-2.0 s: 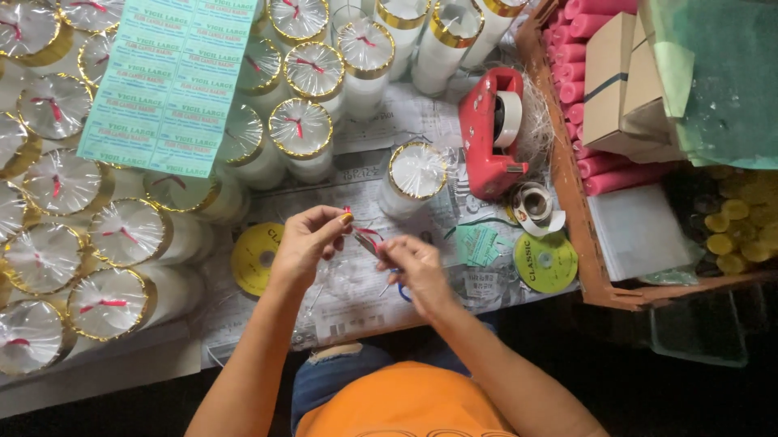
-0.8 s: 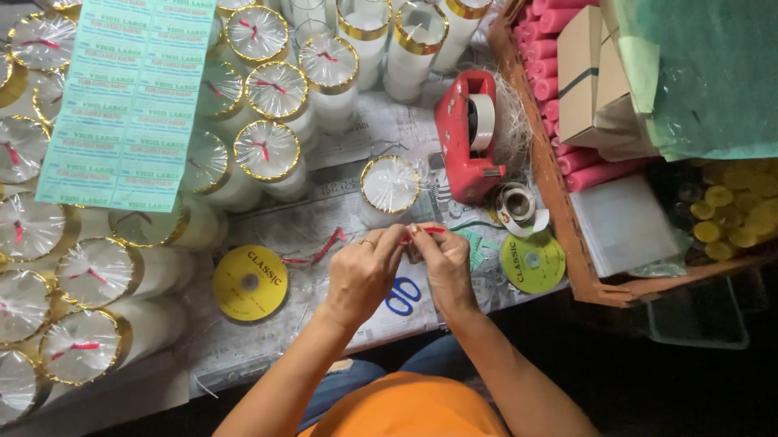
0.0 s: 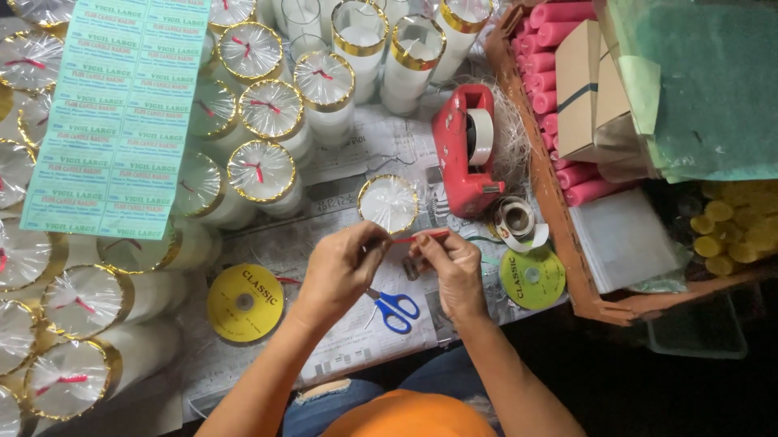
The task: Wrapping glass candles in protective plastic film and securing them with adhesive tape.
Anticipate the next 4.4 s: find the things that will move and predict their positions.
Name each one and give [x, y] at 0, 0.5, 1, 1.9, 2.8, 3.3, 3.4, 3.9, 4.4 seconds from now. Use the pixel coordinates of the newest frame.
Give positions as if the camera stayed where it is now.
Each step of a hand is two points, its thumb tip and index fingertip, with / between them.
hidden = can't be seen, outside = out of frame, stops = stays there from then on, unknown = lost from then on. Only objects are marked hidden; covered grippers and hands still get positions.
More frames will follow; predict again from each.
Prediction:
short red ribbon piece: [411, 239] [405, 171] [378, 180] [371, 166] [368, 168] [373, 168] [376, 169] [374, 183] [372, 199]
left hand: [385, 245]/[388, 237] [382, 210]/[400, 209] [366, 182]/[368, 182] [389, 191]/[387, 195] [384, 188]/[380, 200] [387, 207]/[382, 218] [385, 211]/[382, 221] [394, 238]/[415, 174] [382, 223]/[333, 150]
right hand: [420, 233]/[415, 236] [409, 181]/[411, 175] [392, 184]/[387, 182] [395, 188]/[389, 186] [386, 173]/[382, 172] [391, 156]/[386, 152] [391, 156]/[386, 152] [409, 292]/[408, 295] [397, 314]/[398, 296]

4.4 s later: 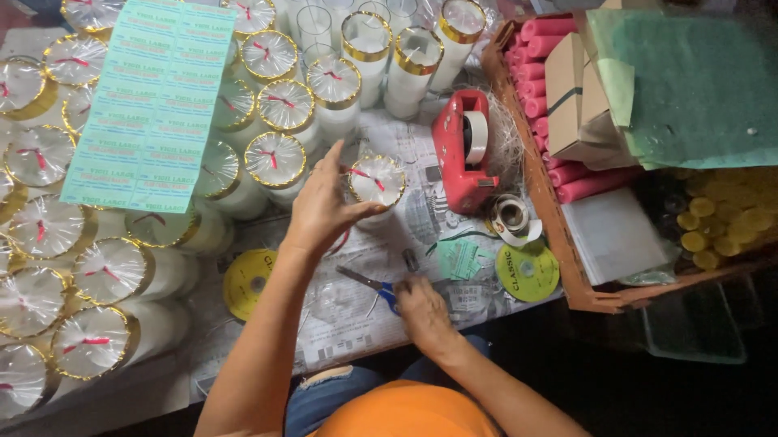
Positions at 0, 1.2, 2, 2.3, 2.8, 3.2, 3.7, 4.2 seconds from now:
blue-handled scissors: [381, 288] [397, 225] [384, 211] [384, 211] [382, 207] [380, 206] [421, 230] [468, 248]
left hand: [383, 209]/[340, 143] [359, 180]/[355, 183] [357, 181]/[357, 184] [356, 181]/[357, 185] [356, 181]/[358, 184] [356, 181]/[358, 182] [334, 187]/[336, 195] [407, 200]/[371, 145]
right hand: [397, 307]/[398, 289] [413, 240]/[397, 233] [392, 214]/[383, 218] [389, 214]/[384, 221] [384, 210]/[383, 219] [383, 213]/[383, 221] [428, 243]/[412, 225] [469, 264]/[463, 245]

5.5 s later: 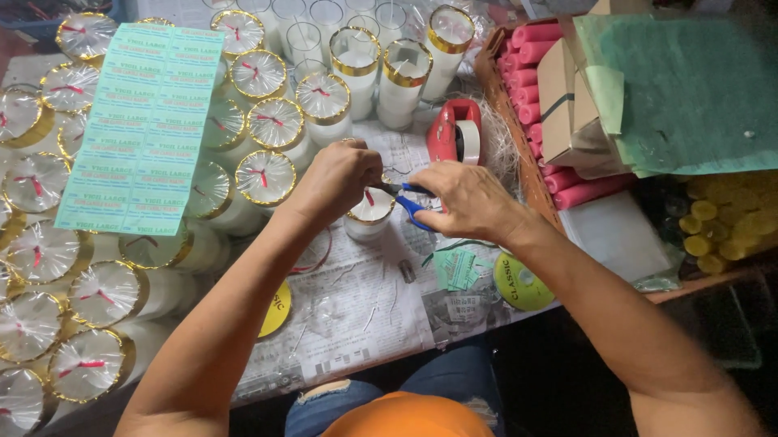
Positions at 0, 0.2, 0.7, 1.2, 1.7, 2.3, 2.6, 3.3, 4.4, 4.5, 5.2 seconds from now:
glass candle with gold rim, wrapped in film: [370, 212] [370, 212] [370, 212] [370, 212] [370, 212] [370, 212] [370, 212] [340, 157] [329, 160] stops
glass candle with gold rim: [402, 83] [402, 83] [402, 83] [402, 83] [402, 83] [402, 83] [402, 83] [402, 83] [399, 85] [400, 86] [386, 202]
blue-handled scissors: [405, 199] [402, 199] [399, 200] [401, 187] [396, 298] [363, 305] [372, 307] stops
short red ribbon piece: [370, 197] [370, 197] [370, 197] [370, 197] [370, 197] [370, 197] [370, 197] [347, 149] [326, 147] stops
long red ribbon strand: [323, 255] [323, 255] [323, 255] [323, 255] [323, 255] [323, 255] [325, 253] [327, 250] [296, 260] stops
left hand: [374, 176]/[370, 181] [373, 177]/[368, 183] [379, 178]/[376, 183] [375, 161]/[376, 166] [289, 263]/[300, 255] [354, 254]/[343, 254] [328, 236]/[332, 193] [336, 266]/[337, 253] [315, 259]/[316, 235] [314, 258]/[314, 236] [380, 280]/[379, 266]
right hand: [415, 217]/[409, 184] [407, 214]/[400, 182] [408, 215]/[398, 178] [414, 201]/[400, 179] [407, 315]/[401, 294] [372, 318]/[379, 309] [349, 233]/[372, 177] [322, 178]/[341, 113] [395, 85]/[406, 83] [396, 94]/[406, 87] [387, 223]/[394, 217]

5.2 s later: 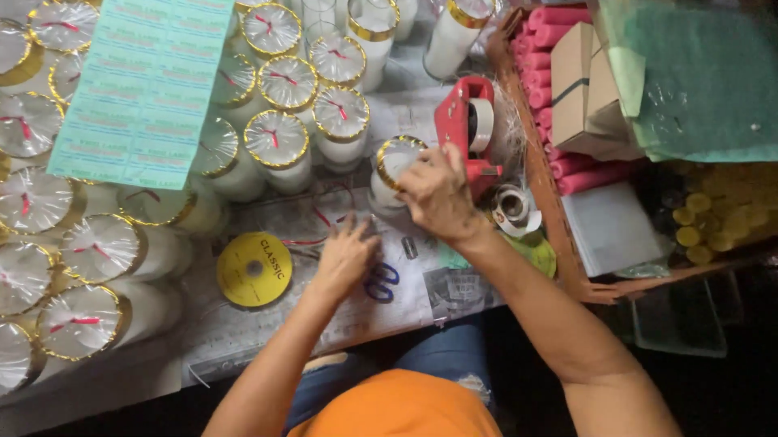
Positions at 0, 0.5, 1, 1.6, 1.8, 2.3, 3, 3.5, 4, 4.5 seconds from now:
glass candle with gold rim: [395, 174] [398, 182] [398, 182] [398, 195] [406, 194] [401, 194] [403, 186] [404, 184] [396, 187] [394, 193]
small green paper label: hidden hidden [494, 249] [446, 228] [417, 225] [407, 224] [410, 215] [412, 215] [407, 218] [398, 222]
left hand: [381, 256]/[379, 242] [336, 248]/[330, 231] [385, 237]/[357, 190] [393, 209]/[403, 202] [381, 192]/[411, 185] [412, 227]/[395, 194] [416, 218]/[397, 186] [418, 214]/[398, 186] [415, 218]/[386, 186] [408, 226]/[392, 196]
right hand: [396, 194]/[403, 189] [463, 246]/[472, 221] [489, 248]/[489, 242] [464, 236]/[470, 233] [437, 230]/[442, 232] [430, 230]/[436, 228] [498, 166]/[496, 163] [475, 206]/[477, 204] [447, 205]/[454, 217] [423, 224]/[437, 212]

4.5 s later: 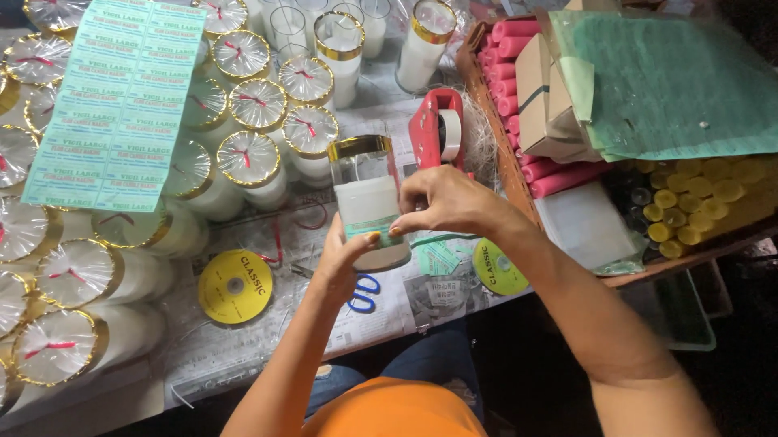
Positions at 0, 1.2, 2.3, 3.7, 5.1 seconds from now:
glass candle with gold rim: [368, 203] [364, 191] [351, 205] [367, 193] [367, 193]
small green paper label: [372, 231] [400, 212] [403, 205] hidden hidden
left hand: [381, 234]/[366, 206] [391, 228]/[355, 183] [397, 220]/[383, 208] [364, 283]/[356, 278] [479, 221]/[477, 220]
right hand: [394, 231]/[407, 219] [450, 204]/[450, 204] [399, 219]/[403, 238] [490, 234]/[494, 222] [490, 218]/[485, 216]

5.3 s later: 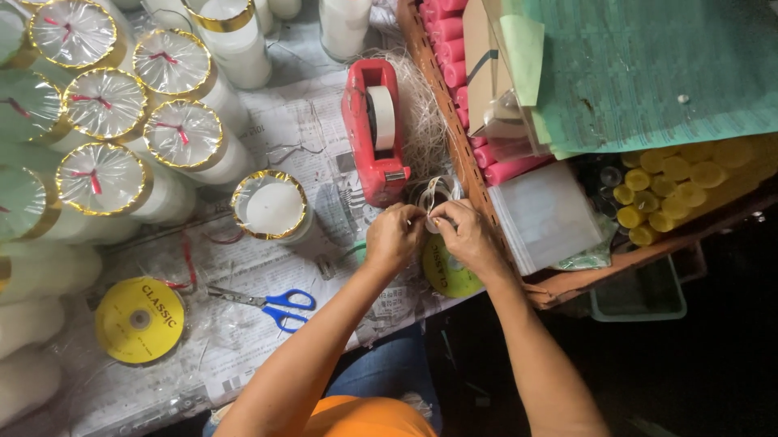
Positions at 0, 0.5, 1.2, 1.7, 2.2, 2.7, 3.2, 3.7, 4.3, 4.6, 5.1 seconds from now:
glass candle with gold rim: [274, 209] [274, 209] [274, 209] [283, 228] [290, 256] [286, 261] [278, 241] [258, 227] [268, 217] stops
small green paper label: hidden hidden hidden [294, 263] [306, 288] [303, 291] [289, 283] hidden hidden hidden hidden
small round gold sticker: hidden hidden [408, 246] [334, 248] [291, 250] [290, 254] hidden hidden hidden hidden hidden
left hand: [424, 221]/[424, 218] [402, 225]/[403, 223] [292, 270]/[276, 264] [267, 202]/[285, 192] [250, 220]/[292, 229] [260, 223]/[291, 237] [253, 227]/[273, 188] [253, 249]/[228, 224] [301, 239]/[287, 238] [295, 243]/[284, 223] [211, 293]/[189, 272]
right hand: [439, 221]/[432, 219] [450, 221]/[450, 206] [415, 256]/[413, 252] [344, 250]/[344, 247] [295, 248]/[297, 250] [290, 248]/[298, 251] [288, 264]/[306, 188] [288, 251]/[296, 179] [530, 207]/[566, 194] [544, 210]/[551, 207] [583, 207]/[576, 204]

